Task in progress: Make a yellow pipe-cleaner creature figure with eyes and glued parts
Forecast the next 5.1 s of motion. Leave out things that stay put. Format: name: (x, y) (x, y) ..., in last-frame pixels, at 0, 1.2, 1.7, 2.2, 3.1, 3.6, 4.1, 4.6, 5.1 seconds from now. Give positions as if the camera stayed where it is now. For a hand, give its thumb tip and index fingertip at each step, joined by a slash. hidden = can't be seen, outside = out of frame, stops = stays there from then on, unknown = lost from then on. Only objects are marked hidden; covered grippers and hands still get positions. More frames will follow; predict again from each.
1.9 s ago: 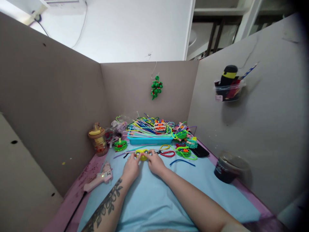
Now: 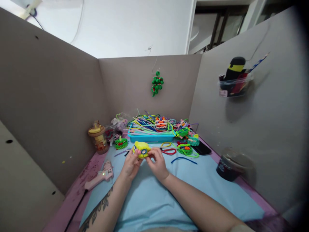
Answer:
yellow pipe-cleaner creature head: (141, 150) (142, 150) (144, 157) stops
left hand: (139, 150)/(141, 147) (137, 151)/(142, 148) (137, 153)/(136, 153) (134, 159)/(134, 150) (136, 161)/(145, 156) (134, 161)/(135, 146) (134, 162)/(133, 148) (135, 163)/(135, 149) (135, 162)/(135, 149)
right hand: (148, 157)/(147, 155) (148, 156)/(149, 155) (155, 155)/(152, 153) (160, 155)/(156, 149) (153, 161)/(144, 156) (154, 158)/(148, 148) (152, 157)/(149, 148) (152, 157)/(149, 149) (148, 144)/(146, 140)

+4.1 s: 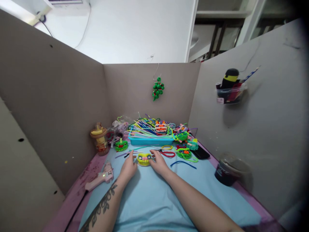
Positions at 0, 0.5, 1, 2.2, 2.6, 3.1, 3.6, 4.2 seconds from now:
long yellow pipe cleaner: hidden hidden hidden hidden (127, 125) (130, 157) (129, 152) (127, 160)
left hand: (134, 164)/(134, 150) (135, 165)/(136, 152) (136, 165)/(135, 152) (139, 161)/(138, 150) (140, 160)/(139, 150) (131, 151)/(137, 151) (135, 152)/(135, 153) (145, 164)/(150, 161)
right hand: (152, 160)/(150, 151) (152, 160)/(149, 152) (148, 147)/(147, 143) (131, 134)/(134, 133) (125, 126)/(124, 124) (136, 169)/(127, 159) (156, 159)/(155, 157) (151, 162)/(148, 164)

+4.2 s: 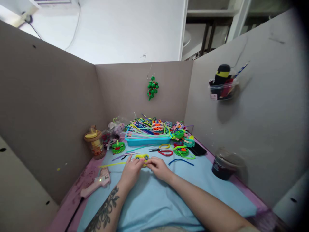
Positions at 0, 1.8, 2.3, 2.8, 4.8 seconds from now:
clear plastic cup of dark drink: (225, 165) (226, 163) (212, 156) (191, 190) hidden
right hand: (148, 163)/(146, 165) (214, 162)/(239, 162) (207, 163)/(213, 148) outside/(168, 178) unknown

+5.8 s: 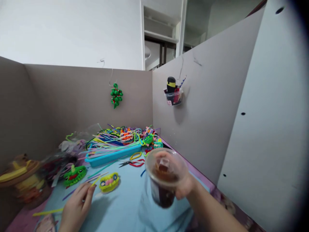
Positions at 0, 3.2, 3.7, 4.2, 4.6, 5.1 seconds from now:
long yellow pipe cleaner: (63, 209) (59, 214) (69, 208) (92, 179) (68, 217) (70, 214)
clear plastic cup of dark drink: (165, 179) (184, 162) stops
left hand: (95, 189)/(96, 189) (92, 190)/(96, 187) (100, 189)/(102, 189) (98, 189)/(100, 186) (103, 190)/(106, 184) (104, 189)/(107, 188)

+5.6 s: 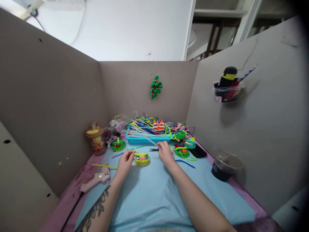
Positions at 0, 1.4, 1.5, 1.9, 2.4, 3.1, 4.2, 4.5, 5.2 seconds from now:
thin pale stick: (153, 142) (143, 156) (143, 156) (141, 156) (137, 155) (135, 153) (134, 160) (136, 160) (138, 156)
left hand: (135, 154)/(136, 153) (141, 159)/(141, 158) (141, 159)/(141, 158) (142, 160)/(143, 160) (142, 160)/(144, 159) (139, 160)/(143, 162) (142, 160)/(143, 159) (142, 159)/(142, 160) (139, 161)/(141, 161)
right hand: (159, 148)/(156, 147) (146, 158)/(142, 157) (145, 158)/(141, 156) (146, 159)/(142, 156) (146, 159)/(140, 157) (145, 158)/(144, 159) (147, 159)/(142, 158) (147, 160)/(141, 159) (143, 162)/(142, 160)

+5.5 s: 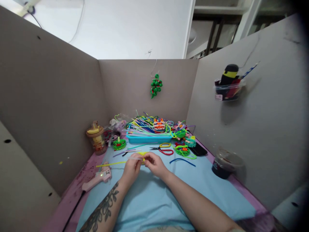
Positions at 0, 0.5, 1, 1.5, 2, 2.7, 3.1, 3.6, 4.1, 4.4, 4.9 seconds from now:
long yellow pipe cleaner: (120, 164) (120, 166) (120, 169) (120, 167) (120, 166) (120, 170) (119, 172) (120, 168) (121, 167) (121, 169) (121, 172)
right hand: (144, 161)/(143, 160) (147, 157)/(146, 159) (146, 157)/(145, 160) (147, 159)/(145, 158) (145, 160)/(143, 159) (147, 158)/(144, 160) (145, 159)/(143, 159) (145, 159)/(142, 159) (148, 156)/(146, 158) stops

